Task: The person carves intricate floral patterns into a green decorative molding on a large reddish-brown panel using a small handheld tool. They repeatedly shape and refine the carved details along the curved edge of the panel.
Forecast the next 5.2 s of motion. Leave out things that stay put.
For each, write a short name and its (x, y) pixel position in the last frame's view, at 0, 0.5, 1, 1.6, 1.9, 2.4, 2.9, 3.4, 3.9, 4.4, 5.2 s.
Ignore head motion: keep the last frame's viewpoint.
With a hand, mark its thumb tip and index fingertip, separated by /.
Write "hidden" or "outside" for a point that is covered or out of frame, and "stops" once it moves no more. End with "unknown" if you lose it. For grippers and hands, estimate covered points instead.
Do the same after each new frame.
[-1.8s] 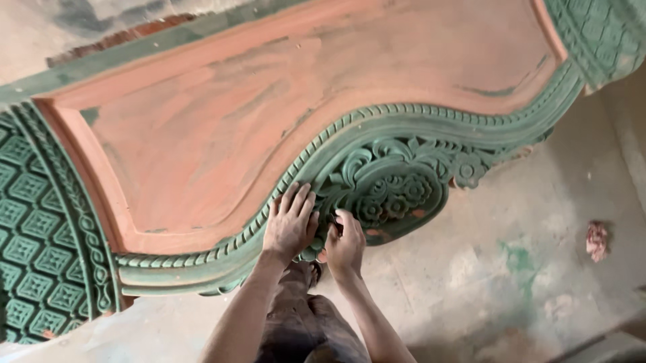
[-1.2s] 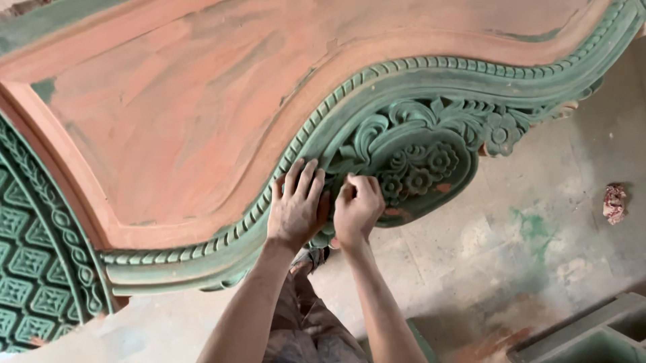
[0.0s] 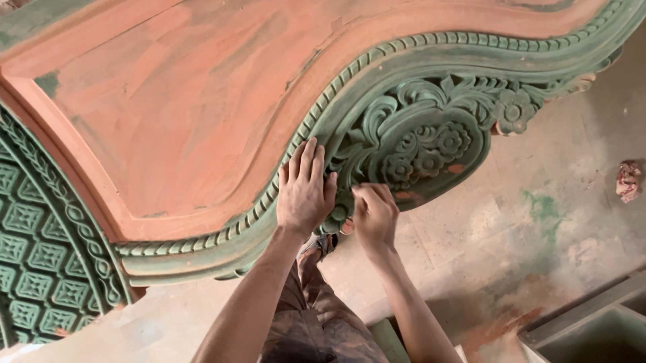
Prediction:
small handheld carving tool: (354, 189) (348, 185) (357, 197) (376, 181) (355, 194) (357, 193) (351, 186) (352, 186) (352, 187) (383, 191) (351, 195)
right hand: (359, 195)/(353, 194) (356, 189)/(350, 187) (362, 199)/(358, 198) (383, 187)/(375, 181) (365, 202)/(360, 195) (361, 193)/(356, 190) (354, 191)/(352, 185) (354, 193)/(353, 185) (357, 192)/(356, 184) (390, 194)/(383, 188) (362, 191)/(356, 190)

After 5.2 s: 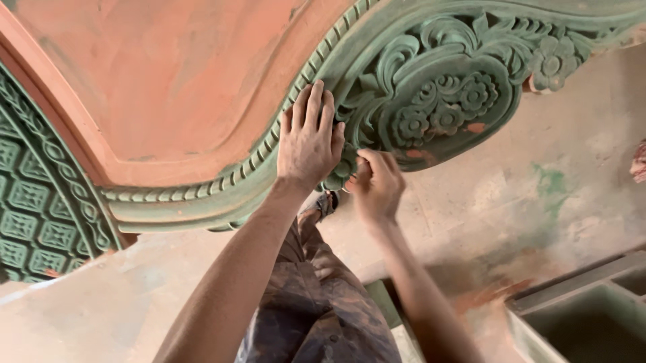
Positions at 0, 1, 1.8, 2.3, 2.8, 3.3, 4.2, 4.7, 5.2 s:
small handheld carving tool: (358, 154) (384, 168) (379, 142) (381, 145) (374, 118) (378, 145) (378, 112) (380, 113) (377, 118)
right hand: (370, 151)/(364, 150) (386, 170)/(382, 159) (382, 149)/(381, 143) (387, 145)/(386, 140) (378, 125)/(377, 122) (383, 150)/(382, 143) (382, 111)/(382, 106) (385, 118)/(381, 112) (377, 114)/(376, 109)

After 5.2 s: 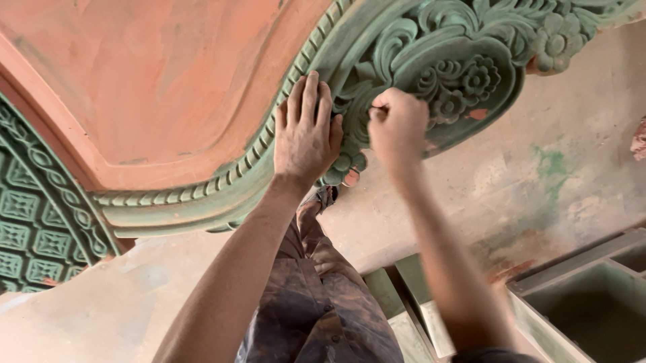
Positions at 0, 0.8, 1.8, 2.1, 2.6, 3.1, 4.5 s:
small handheld carving tool: (372, 108) (376, 135) (368, 120) (371, 126) (371, 119) (367, 119) (374, 93)
right hand: (373, 104)/(372, 99) (381, 138)/(377, 127) (374, 120)/(370, 114) (380, 128)/(374, 123) (373, 119)/(372, 113) (371, 119)/(369, 114) (380, 90)/(379, 85)

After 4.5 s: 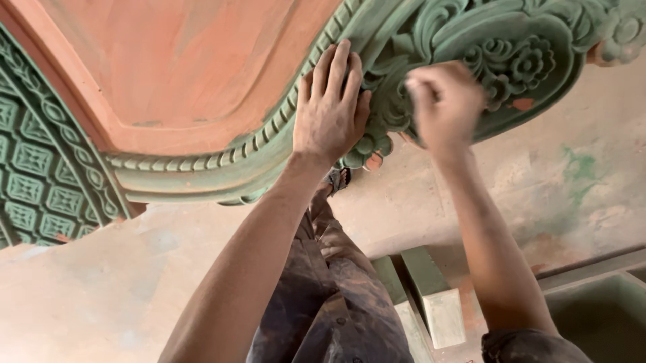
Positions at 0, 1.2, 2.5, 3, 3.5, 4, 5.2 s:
small handheld carving tool: (409, 80) (400, 112) (393, 108) (393, 114) (393, 115) (410, 115) (392, 101)
right hand: (415, 78)/(416, 71) (408, 111)/(403, 107) (400, 107)/(396, 102) (399, 107)/(396, 104) (401, 108)/(396, 109) (417, 109)/(413, 110) (396, 95)/(390, 98)

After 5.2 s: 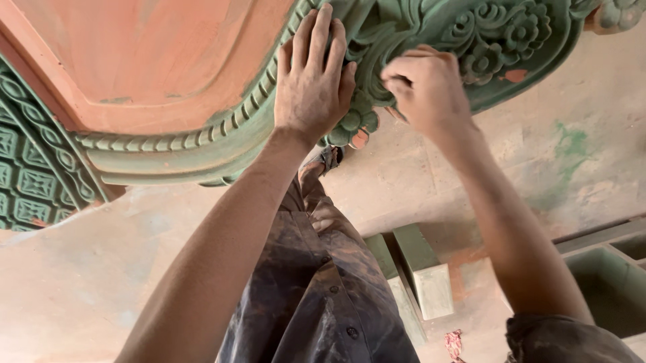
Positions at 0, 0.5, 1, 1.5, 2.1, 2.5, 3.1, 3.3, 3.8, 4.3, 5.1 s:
small handheld carving tool: (384, 79) (384, 89) (373, 88) (377, 73) (371, 79) (384, 98) (420, 100) (399, 117) (400, 73) (414, 76) hidden
left hand: (347, 63)/(337, 19) (348, 63)/(336, 20) (350, 62)/(334, 17) (351, 60)/(337, 19) (351, 58)/(336, 14) (353, 59)/(339, 16) (362, 60)/(350, 15) (367, 84)/(367, 48) (367, 77)/(383, 76) (384, 91)/(404, 80) (389, 95)/(401, 78)
right hand: (388, 72)/(382, 75) (395, 80)/(385, 83) (380, 86)/(375, 79) (388, 68)/(379, 66) (382, 82)/(376, 80) (394, 96)/(386, 92) (423, 103)/(427, 95) (405, 116)/(413, 106) (487, 82)/(492, 76) (506, 49)/(524, 44) (508, 52)/(522, 51)

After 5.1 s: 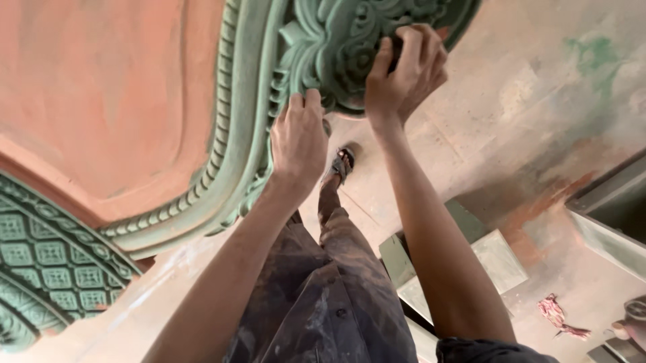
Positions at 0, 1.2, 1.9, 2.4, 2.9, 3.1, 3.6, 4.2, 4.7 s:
small handheld carving tool: hidden hidden hidden (319, 100) (317, 96) (324, 94) (339, 90) (336, 86) (328, 80)
small dark pad: (395, 52) (391, 53) (363, 56) (363, 49) (362, 55) stops
left hand: (313, 113)/(316, 96) (321, 105)/(319, 110) (317, 99)/(324, 92) (319, 102)/(313, 105) (316, 112)/(311, 103) (313, 120)/(314, 96) (310, 145)/(322, 109) (313, 131)/(321, 104) (314, 118)/(323, 98)
right hand: (388, 36)/(398, 30) (382, 41)/(395, 33) (361, 42)/(365, 28) (357, 41)/(364, 28) (356, 51)/(365, 37) stops

